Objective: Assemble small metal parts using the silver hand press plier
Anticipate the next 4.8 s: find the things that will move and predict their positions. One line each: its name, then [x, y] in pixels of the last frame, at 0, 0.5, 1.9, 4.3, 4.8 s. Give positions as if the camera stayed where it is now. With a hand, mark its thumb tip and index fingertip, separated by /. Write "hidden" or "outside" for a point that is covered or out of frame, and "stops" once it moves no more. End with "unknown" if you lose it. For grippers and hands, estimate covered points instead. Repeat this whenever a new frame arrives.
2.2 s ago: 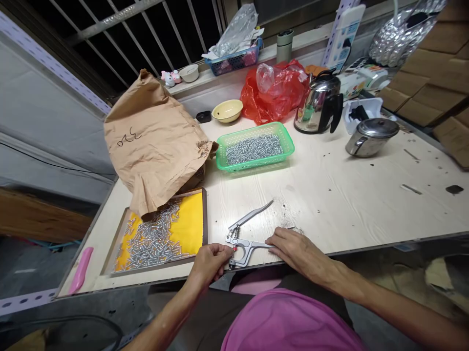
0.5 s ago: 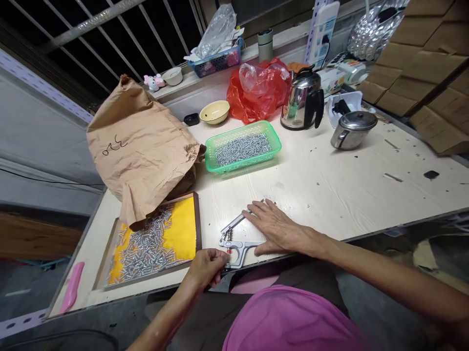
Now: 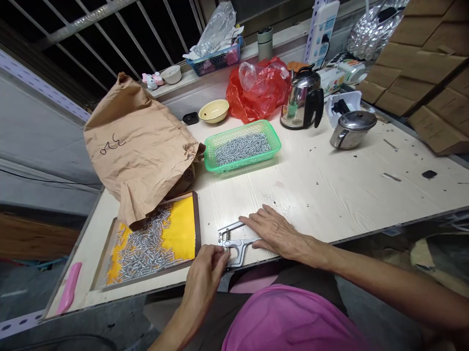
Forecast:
silver hand press plier: [237, 243] [250, 236] [234, 238] [235, 243] [235, 243]
left hand: [229, 253]/[227, 255] [244, 247]/[248, 221] [266, 251]/[273, 240] [147, 230]/[155, 227] [154, 243]/[159, 233]
right hand: [255, 243]/[242, 221] [269, 248]/[256, 216] [259, 206]/[261, 208] unknown

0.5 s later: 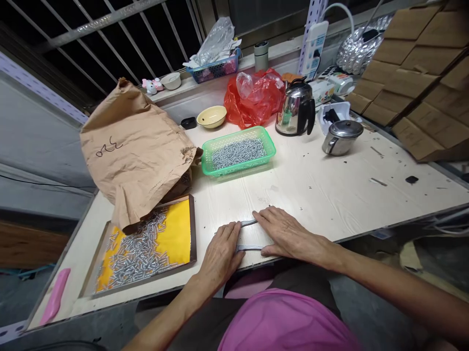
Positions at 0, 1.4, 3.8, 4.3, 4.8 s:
silver hand press plier: [245, 240] [230, 242] [231, 247] stops
left hand: [239, 251]/[244, 224] [261, 254]/[268, 243] [141, 234]/[150, 232] [148, 247]/[154, 237] [203, 264]/[191, 245]
right hand: [264, 252]/[251, 220] [255, 209]/[256, 212] unknown

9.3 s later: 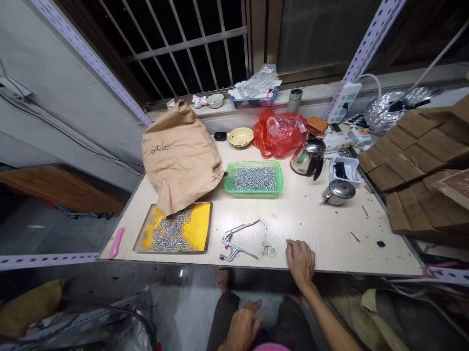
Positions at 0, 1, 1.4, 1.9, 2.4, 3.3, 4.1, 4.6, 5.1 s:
silver hand press plier: [234, 245] [234, 245] [235, 244] [243, 236] [241, 238] [242, 241] [241, 243] [240, 243] [251, 239]
right hand: [292, 247]/[289, 242] [284, 245]/[284, 241] [247, 251]/[243, 247] [258, 241]/[252, 238] [257, 242]/[252, 239] [254, 250]/[251, 236] [255, 247]/[248, 221] [253, 244]/[250, 228] [255, 248]/[253, 229]

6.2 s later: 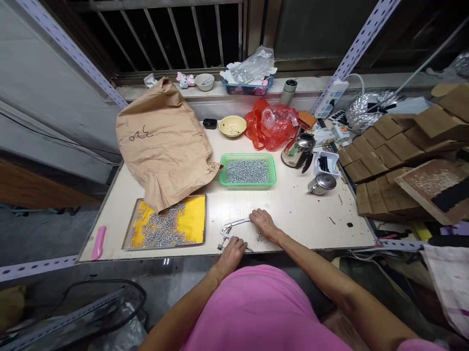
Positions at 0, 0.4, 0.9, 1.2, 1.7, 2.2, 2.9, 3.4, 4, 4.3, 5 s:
silver hand press plier: [232, 234] [232, 237] [230, 237] [230, 238] [231, 239] [231, 240] [231, 236] [234, 234] [235, 236] [237, 237] [244, 233]
left hand: [242, 252]/[249, 249] [226, 242]/[223, 241] [219, 237]/[222, 237] [227, 191]/[225, 191] [180, 236]/[182, 239] [180, 235]/[180, 237] [224, 241]/[221, 242] [228, 243]/[226, 244] [231, 245]/[229, 246] [230, 244]/[228, 245] [242, 236]/[248, 228]
right hand: [255, 222]/[252, 223] [256, 221]/[250, 221] [252, 220]/[248, 221] [252, 220]/[248, 221] [255, 222]/[250, 223] [255, 222]/[249, 223] [253, 221]/[249, 221] [252, 216]/[248, 216] [252, 225]/[250, 223] [249, 244]/[249, 222] [249, 237]/[248, 230]

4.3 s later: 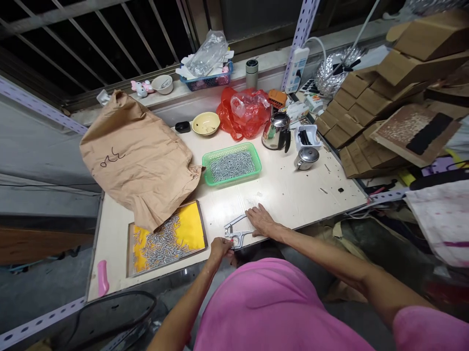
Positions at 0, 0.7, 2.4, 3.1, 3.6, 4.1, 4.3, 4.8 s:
small metal pin: hidden hidden hidden hidden hidden [216, 231] [212, 234] [200, 242]
left hand: [235, 241]/[233, 243] [243, 231]/[247, 222] [219, 241]/[220, 240] [183, 247]/[183, 249] [180, 247]/[181, 249] [215, 232]/[215, 235] [214, 234]/[213, 237] [205, 243]/[202, 245]
right hand: [252, 236]/[246, 215] [250, 230]/[248, 223] [254, 232]/[250, 233] [258, 231]/[254, 233] [256, 232]/[253, 234] [220, 229]/[221, 230] [213, 233]/[215, 235] [200, 240]/[203, 243]

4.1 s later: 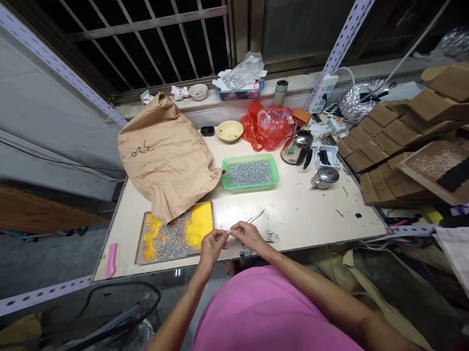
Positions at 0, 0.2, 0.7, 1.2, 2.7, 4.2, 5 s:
small metal pin: [229, 232] [226, 235] [213, 240] [209, 246] [243, 246] [243, 248] hidden
left hand: [228, 233]/[227, 236] [228, 235]/[226, 238] [219, 242]/[214, 244] [211, 247]/[210, 249] [243, 244]/[242, 246] [246, 246]/[244, 251] [256, 241]/[257, 224]
right hand: [233, 231]/[233, 233] [227, 233]/[228, 236] [213, 239]/[216, 242] [209, 242]/[211, 246] [267, 244]/[262, 240] [259, 241]/[253, 220] [263, 240]/[259, 225]

